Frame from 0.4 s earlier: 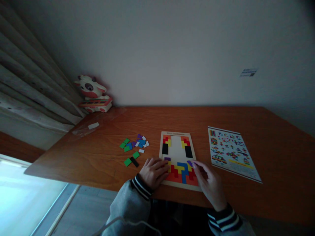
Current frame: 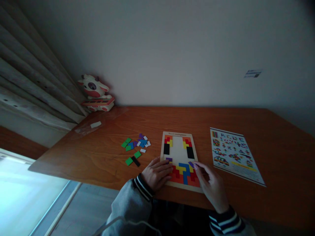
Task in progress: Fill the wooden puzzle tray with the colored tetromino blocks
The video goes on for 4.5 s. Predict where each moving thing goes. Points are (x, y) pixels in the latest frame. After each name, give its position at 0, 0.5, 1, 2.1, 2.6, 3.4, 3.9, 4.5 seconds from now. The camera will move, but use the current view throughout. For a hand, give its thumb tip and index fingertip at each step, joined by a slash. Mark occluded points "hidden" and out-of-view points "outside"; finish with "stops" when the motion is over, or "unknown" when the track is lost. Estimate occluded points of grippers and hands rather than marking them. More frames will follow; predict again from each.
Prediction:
left hand: (170, 177)/(174, 169) (145, 147)/(148, 141) (147, 143)/(146, 143) (171, 164)/(170, 162) (166, 168)/(168, 157) (167, 170)/(169, 161) (169, 172)/(170, 162) (170, 176)/(172, 165)

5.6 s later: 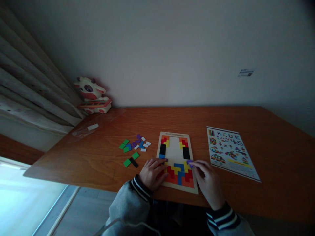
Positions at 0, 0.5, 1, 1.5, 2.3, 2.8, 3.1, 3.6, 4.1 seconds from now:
right hand: (194, 166)/(190, 164) (192, 167)/(188, 161) (188, 171)/(184, 162) (188, 171)/(185, 162) (189, 169)/(187, 160) (188, 170)/(185, 160) stops

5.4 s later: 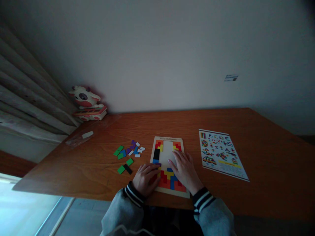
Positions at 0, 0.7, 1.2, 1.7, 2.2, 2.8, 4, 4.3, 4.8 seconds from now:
green puzzle block: (121, 170) (121, 170) (121, 170) (122, 168) (163, 182) (164, 163) (163, 173) stops
left hand: (159, 177)/(161, 172) (154, 178)/(158, 175) (135, 170)/(139, 165) (122, 170)/(123, 164) (160, 187)/(163, 179) (156, 179)/(159, 173) (156, 179)/(159, 175) (152, 181)/(155, 176) (132, 165)/(131, 160)
right hand: (170, 160)/(171, 153) (185, 171)/(185, 166) (185, 174)/(185, 167) (185, 172)/(185, 166) (171, 184)/(170, 177) (165, 162)/(165, 161) (177, 169)/(176, 161) (181, 178)/(181, 166) (181, 179)/(182, 166)

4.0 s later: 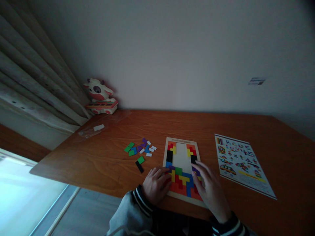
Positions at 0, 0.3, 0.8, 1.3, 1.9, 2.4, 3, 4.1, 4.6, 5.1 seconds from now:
green puzzle block: (141, 160) (141, 160) (141, 161) (129, 154) (129, 154) (129, 153) (125, 151) hidden hidden hidden
green puzzle block: (129, 147) (129, 147) (129, 147) (129, 147) (129, 147) (129, 147) (129, 147) (130, 145) (130, 145) (154, 155)
left hand: (170, 182)/(172, 177) (166, 183)/(169, 178) (144, 163)/(143, 157) (132, 155)/(131, 151) (133, 156)/(136, 154) (131, 154)/(130, 150) (129, 151)/(128, 148) (134, 144)/(133, 143) (134, 145)/(132, 144) (157, 157)/(156, 153)
right hand: (193, 174)/(191, 165) (197, 184)/(196, 171) stops

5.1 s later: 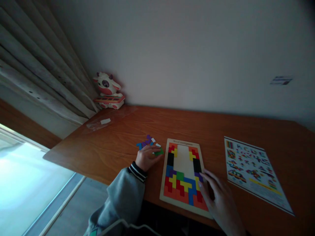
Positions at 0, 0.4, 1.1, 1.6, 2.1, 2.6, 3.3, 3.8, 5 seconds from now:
green puzzle block: hidden hidden hidden (172, 150) (172, 152) (174, 159) (170, 153) (169, 153) (188, 180)
green puzzle block: (158, 153) (179, 164) (179, 163) (179, 164) (177, 166) (177, 168) (177, 164) (176, 163) (176, 160)
left hand: (161, 154)/(160, 150) (184, 168)/(185, 164) (180, 166)/(182, 162) (174, 152)/(175, 149) (174, 155)/(175, 151) (178, 164)/(178, 159) (173, 154)/(174, 151) (173, 154)/(174, 152) (189, 187)/(191, 182)
right hand: (200, 185)/(201, 174) (201, 184)/(200, 175) (200, 184)/(200, 174) (197, 182)/(194, 171) (180, 181)/(175, 169) (184, 174)/(181, 165) (179, 173)/(176, 163) (182, 175)/(178, 167) (195, 184)/(194, 176)

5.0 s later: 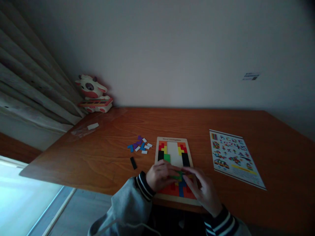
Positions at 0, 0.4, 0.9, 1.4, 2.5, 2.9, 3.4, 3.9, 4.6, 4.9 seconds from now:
green puzzle block: hidden (173, 164) (168, 166) (166, 162) (160, 157) (163, 142) (166, 145) (169, 148) stops
green puzzle block: (178, 175) (184, 169) (179, 168) (180, 168) (170, 149) (170, 144) stops
left hand: (179, 182)/(181, 176) (178, 176)/(178, 171) (174, 169)/(174, 165) (169, 163)/(170, 161) (165, 159)/(165, 156) (167, 145)/(166, 140) (170, 147)/(169, 143) (162, 146)/(171, 141) (163, 148)/(170, 143) (163, 152)/(171, 148)
right hand: (186, 177)/(184, 170) (189, 171)/(186, 167) (182, 168)/(179, 166) (184, 170)/(180, 165) (173, 151)/(168, 147) (172, 145)/(168, 140) (172, 143)/(170, 139) (172, 146)/(170, 146) (171, 145)/(171, 143) (178, 145)/(177, 145)

